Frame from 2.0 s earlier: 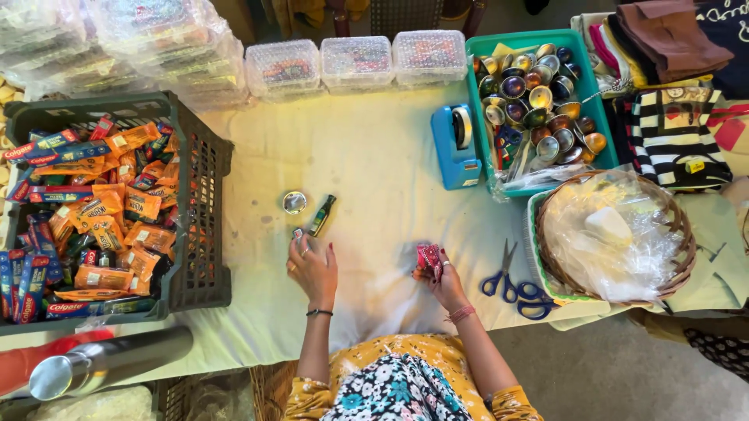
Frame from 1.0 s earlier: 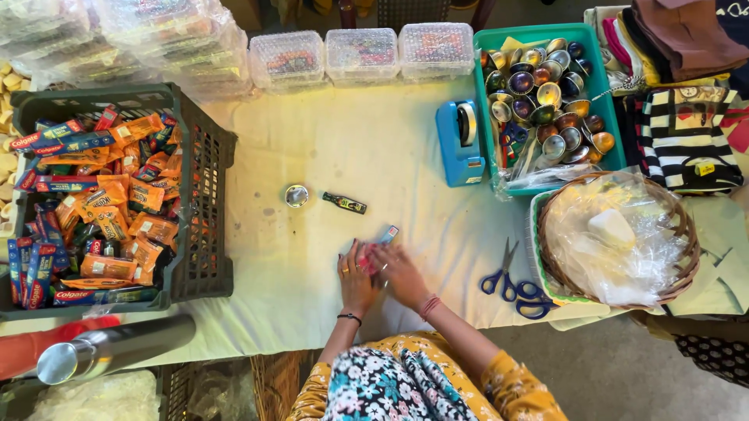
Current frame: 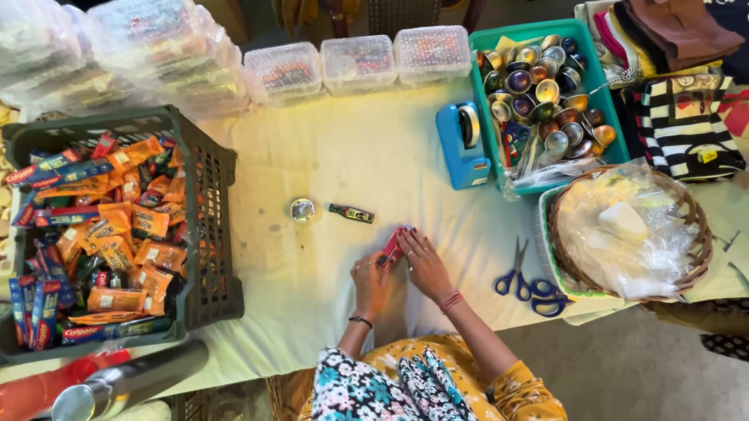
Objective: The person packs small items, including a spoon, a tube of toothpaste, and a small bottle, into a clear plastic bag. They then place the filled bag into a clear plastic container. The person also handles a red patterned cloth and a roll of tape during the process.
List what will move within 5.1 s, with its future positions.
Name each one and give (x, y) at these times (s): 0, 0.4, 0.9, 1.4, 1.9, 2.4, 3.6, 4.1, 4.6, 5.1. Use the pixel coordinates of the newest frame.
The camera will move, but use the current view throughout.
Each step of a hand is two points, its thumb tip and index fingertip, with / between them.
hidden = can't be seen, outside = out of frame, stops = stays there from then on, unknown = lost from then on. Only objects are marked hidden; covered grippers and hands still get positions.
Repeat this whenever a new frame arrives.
small Colgate toothpaste box: (390, 249) (391, 249) (386, 252) (381, 253) (390, 255) (392, 261) (392, 237) (407, 250) (402, 241) (400, 237)
red patterned cloth: (396, 244) (401, 236) (390, 246) (397, 248) (399, 240) (406, 247) (400, 262) (434, 236) (406, 251) (424, 238)
left hand: (388, 267)/(378, 249) (387, 271)/(382, 255) (385, 271)/(378, 255) (377, 263)/(375, 255) (388, 270)/(379, 257) (390, 274)/(383, 260) (406, 271)/(389, 236) (388, 263)/(377, 253) (408, 271)/(396, 249) (399, 264)/(388, 247)
right hand: (412, 265)/(399, 238) (416, 264)/(402, 235) (407, 270)/(393, 244) (403, 278)/(389, 249) (410, 269)/(405, 242) (413, 268)/(409, 244) (396, 269)/(392, 257) (434, 237)/(427, 229) (419, 249)/(409, 239) (442, 242)/(426, 228)

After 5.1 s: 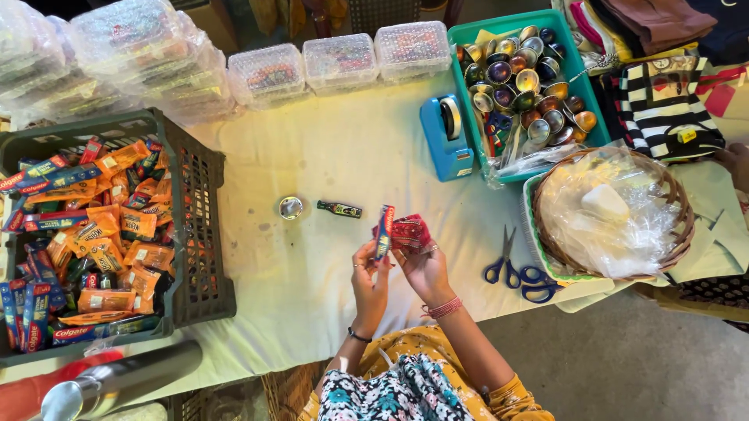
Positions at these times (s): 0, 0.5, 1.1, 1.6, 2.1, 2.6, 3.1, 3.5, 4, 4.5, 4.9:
small Colgate toothpaste box: (384, 232) (394, 233) (408, 250) (402, 236) (403, 240) (377, 256) (403, 269) (371, 253) (338, 258) (324, 257) (336, 253)
red patterned cloth: (408, 233) (391, 249) (414, 224) (397, 247) (398, 246) (394, 257) (412, 245) (424, 232) (386, 256) (363, 243) (359, 244)
left hand: (383, 259)/(372, 242) (399, 268)/(387, 248) (409, 273)/(393, 245) (393, 266)/(367, 237) (406, 271)/(374, 237) (371, 259)/(365, 242) (404, 278)/(400, 258) (386, 268)/(382, 265) (370, 261)/(367, 258) (347, 263)/(344, 263) (355, 264)/(351, 264)
right hand: (426, 235)/(409, 222) (397, 247)/(392, 239) (415, 222)/(407, 221) (407, 239)/(394, 233) (409, 231)/(389, 232) (394, 253)/(389, 255) (423, 233)/(416, 225) (434, 230)/(418, 218) (407, 263)/(395, 235) (385, 256)/(392, 235) (369, 243)/(379, 223)

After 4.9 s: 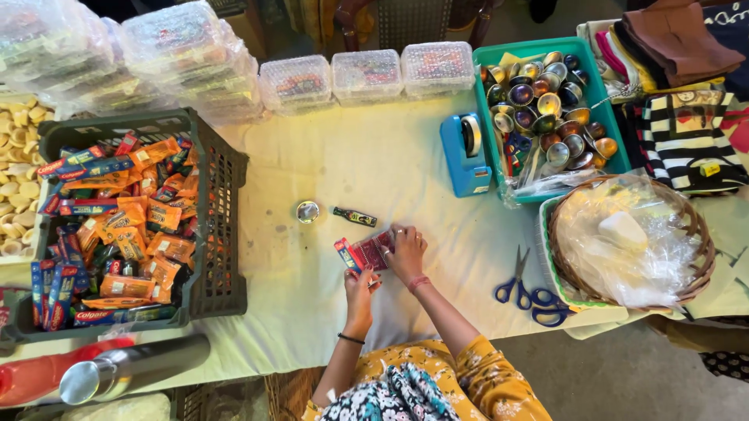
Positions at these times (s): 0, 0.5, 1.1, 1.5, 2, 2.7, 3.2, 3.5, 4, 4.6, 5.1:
small Colgate toothpaste box: (350, 256) (368, 255) (403, 276) (401, 264) (374, 257) (383, 249) (392, 248) (386, 245) (398, 263) (390, 240) (410, 277)
red patterned cloth: (373, 249) (387, 244) (404, 260) (408, 288) (381, 280) (390, 265) (398, 263) (395, 268) (399, 264) (400, 268) (407, 261)
left hand: (368, 269)/(364, 268) (381, 272)/(381, 265) (422, 293)/(408, 279) (419, 293)/(386, 241) (393, 301)/(367, 234) (405, 295)/(373, 231) (413, 293)/(379, 229) (407, 284)/(374, 226) (406, 294)/(388, 237) (409, 286)/(381, 228) (416, 301)/(401, 241)
right hand: (383, 248)/(394, 230) (392, 264)/(390, 261) (408, 265)/(404, 250) (405, 278)/(395, 268) (383, 267)/(372, 263) (391, 250)/(382, 255) (397, 248)/(391, 246) (397, 248)/(384, 253) (406, 241)/(392, 243) (405, 248)/(392, 251) (407, 240)/(391, 239)

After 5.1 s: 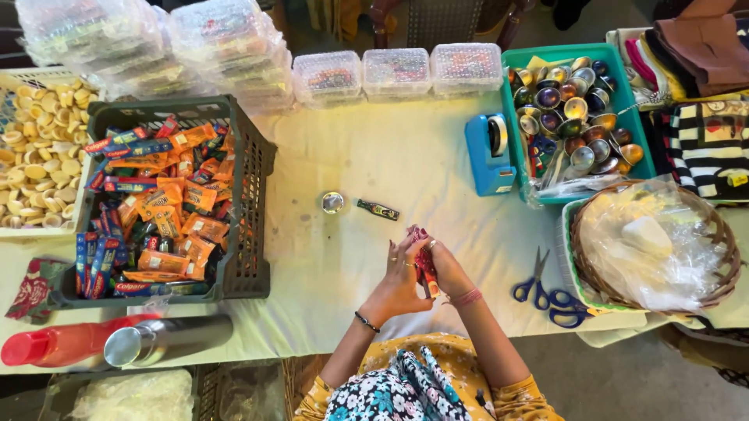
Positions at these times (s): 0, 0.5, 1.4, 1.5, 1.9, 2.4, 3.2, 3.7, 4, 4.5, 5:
small Colgate toothpaste box: (426, 272) (415, 269) (395, 243) (397, 246) (398, 241) (398, 240) (418, 265) (425, 273) (419, 267) (428, 273) (410, 269)
red patterned cloth: (423, 257) (417, 274) (411, 279) (409, 274) (411, 277) (409, 274) (420, 264) (421, 256) (432, 250) (441, 249) (417, 245)
left hand: (431, 296)/(418, 236) (432, 286)/(401, 232) (415, 277)/(388, 223) (418, 285)/(396, 229) (423, 284)/(392, 226) (422, 282)/(393, 226) (432, 301)/(409, 239) (428, 305)/(414, 245) (419, 284)/(410, 265) (426, 294)/(418, 292) (424, 283)/(396, 274)
right hand: (423, 237)/(407, 235) (412, 245)/(404, 247) (408, 250)/(395, 254) (405, 251)/(395, 254) (403, 253)/(396, 250) (405, 249)/(397, 253) (424, 236)/(407, 239) (428, 237)/(418, 235) (449, 238)/(444, 232) (449, 232)/(443, 230) (426, 233)/(408, 234)

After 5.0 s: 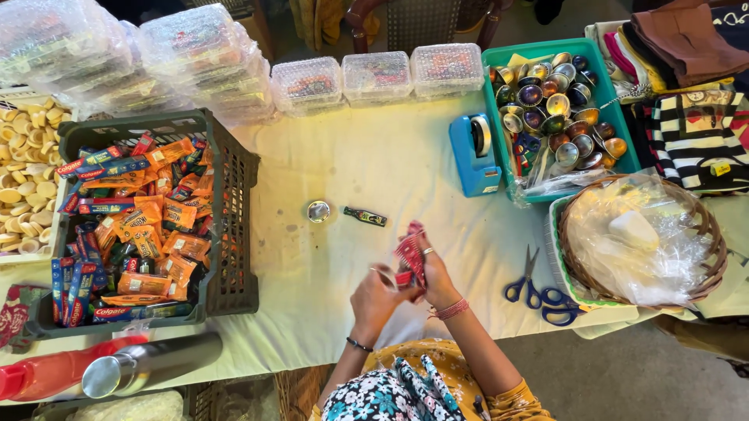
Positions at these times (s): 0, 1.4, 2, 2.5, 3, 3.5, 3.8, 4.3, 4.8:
small Colgate toothpaste box: (404, 277) (378, 248) (417, 268) (333, 240) (325, 253) stops
red patterned cloth: (411, 250) (394, 276) (430, 239) (469, 257) (462, 245) (464, 245) (459, 248) stops
small dark bottle: (365, 216) (365, 216) (365, 216) (365, 216) (361, 214) (331, 226) (326, 234) (333, 236) (333, 236)
left hand: (419, 289)/(390, 281) (401, 281)/(368, 232) (412, 288)/(403, 271) (349, 254)/(327, 250) (387, 240)/(379, 221) (360, 252)/(351, 239) (357, 255)/(349, 242) (471, 241)/(462, 214) (656, 254)/(681, 228)
right hand: (420, 238)/(402, 239) (391, 262)/(382, 269) (441, 233)/(426, 237) (465, 241)/(470, 234) (430, 265)/(450, 239) (440, 256)/(446, 243) (483, 276)/(481, 267) (705, 259)/(705, 253) (681, 218)/(685, 217)

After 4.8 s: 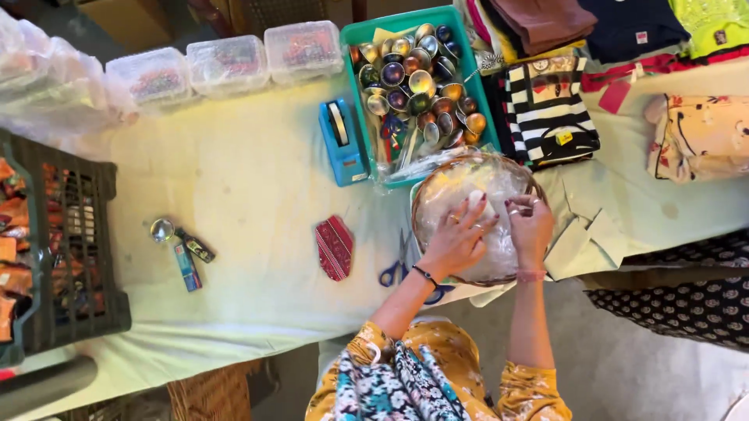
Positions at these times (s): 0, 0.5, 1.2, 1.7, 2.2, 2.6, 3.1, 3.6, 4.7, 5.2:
small dark bottle: (195, 247) (195, 247) (195, 247) (195, 247) (195, 247) (195, 247) (195, 247) (195, 247) (195, 247) (243, 257)
clear plastic bag with yellow label: hidden hidden hidden hidden (450, 173) (480, 232) (450, 208) (386, 228) (177, 269) (173, 231)
whitish roll of tape: (477, 203) (474, 202) (469, 199) (480, 196) (498, 185) (552, 188) (499, 225) (503, 230) (422, 239) (422, 239)
left hand: (478, 241)/(495, 215) (480, 220)/(488, 190) (480, 215)/(470, 188) (432, 211)/(428, 207) (442, 180)/(437, 179) (473, 250)/(468, 226) (464, 236)/(458, 216) (387, 244)/(393, 228) (178, 272)/(187, 264) (184, 238)/(184, 236)
right hand: (509, 202)/(514, 200) (531, 199)/(531, 194) (561, 220)/(559, 217) (472, 210)/(492, 187) (493, 195)/(511, 181) (550, 193)/(561, 187) (492, 238)/(505, 211) (495, 234)/(514, 212) (267, 249)/(265, 249) (246, 272)/(234, 265)

